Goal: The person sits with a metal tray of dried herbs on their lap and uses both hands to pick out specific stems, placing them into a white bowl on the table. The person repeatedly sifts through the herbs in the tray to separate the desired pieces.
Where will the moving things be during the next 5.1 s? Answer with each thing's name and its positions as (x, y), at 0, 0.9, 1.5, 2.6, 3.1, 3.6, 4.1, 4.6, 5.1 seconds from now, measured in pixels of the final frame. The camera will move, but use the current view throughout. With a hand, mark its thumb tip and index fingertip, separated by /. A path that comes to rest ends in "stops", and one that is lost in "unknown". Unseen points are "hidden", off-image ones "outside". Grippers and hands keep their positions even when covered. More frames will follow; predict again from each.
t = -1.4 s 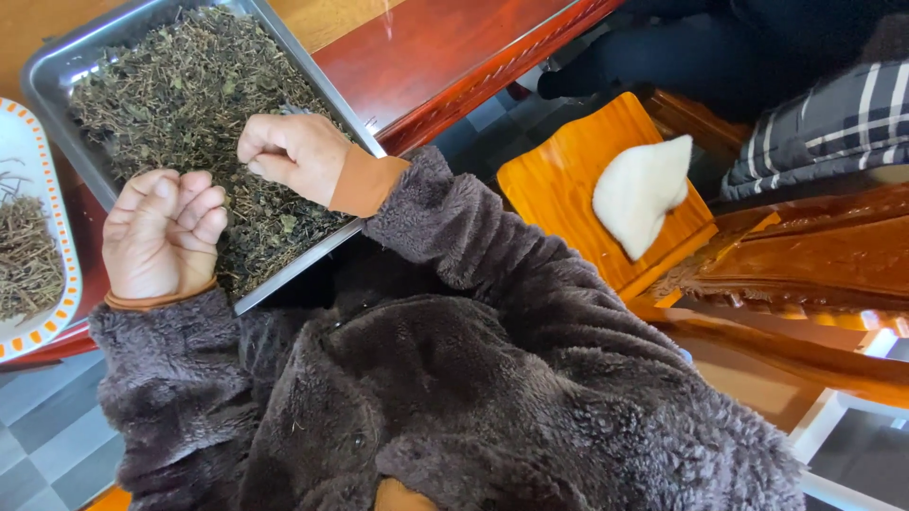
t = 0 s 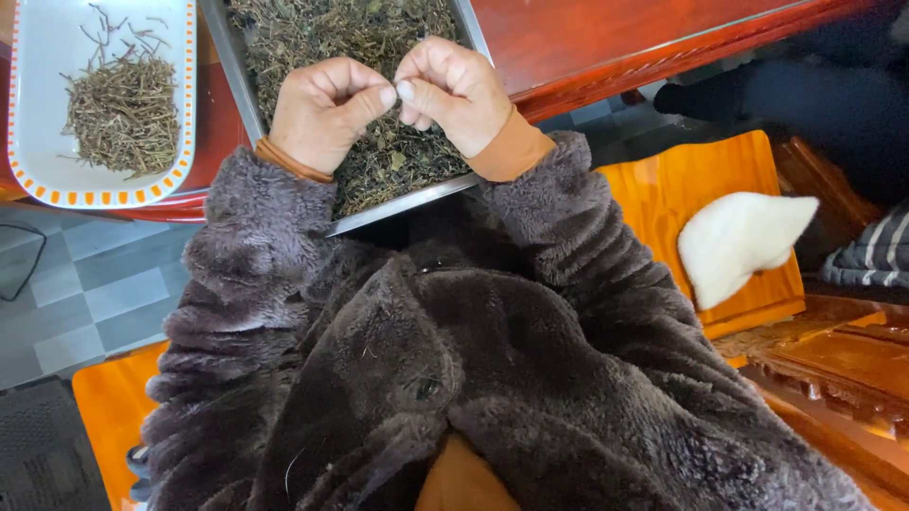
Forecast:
thin dried herb stem: (395, 88) (336, 92) (393, 100) hidden hidden hidden hidden hidden hidden
left hand: (395, 89)/(389, 93) (321, 60)/(321, 64) (400, 111)/(389, 117) unknown
right hand: (399, 80)/(401, 84) (406, 85)/(418, 93) (384, 67)/(392, 84) (419, 86)/(418, 85) (411, 132)/(416, 137) (436, 84)/(432, 93) (446, 85)/(444, 83) (416, 111)/(415, 126) (400, 100)/(410, 114)

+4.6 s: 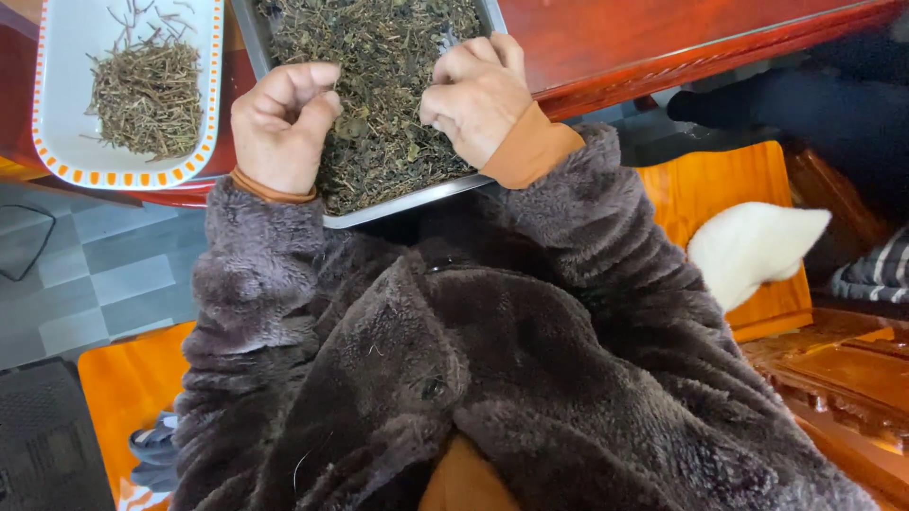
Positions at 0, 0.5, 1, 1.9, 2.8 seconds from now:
thin dried herb stem: hidden hidden (403, 104) (370, 92) hidden
left hand: (333, 92)/(335, 68) (340, 104)/(349, 88) (389, 114)/(403, 110) (358, 105)/(370, 112) (345, 95)/(339, 90)
right hand: (434, 109)/(432, 124) (418, 98)/(428, 112) (415, 89)/(410, 99) (417, 87)/(417, 86) (491, 89)/(481, 74)

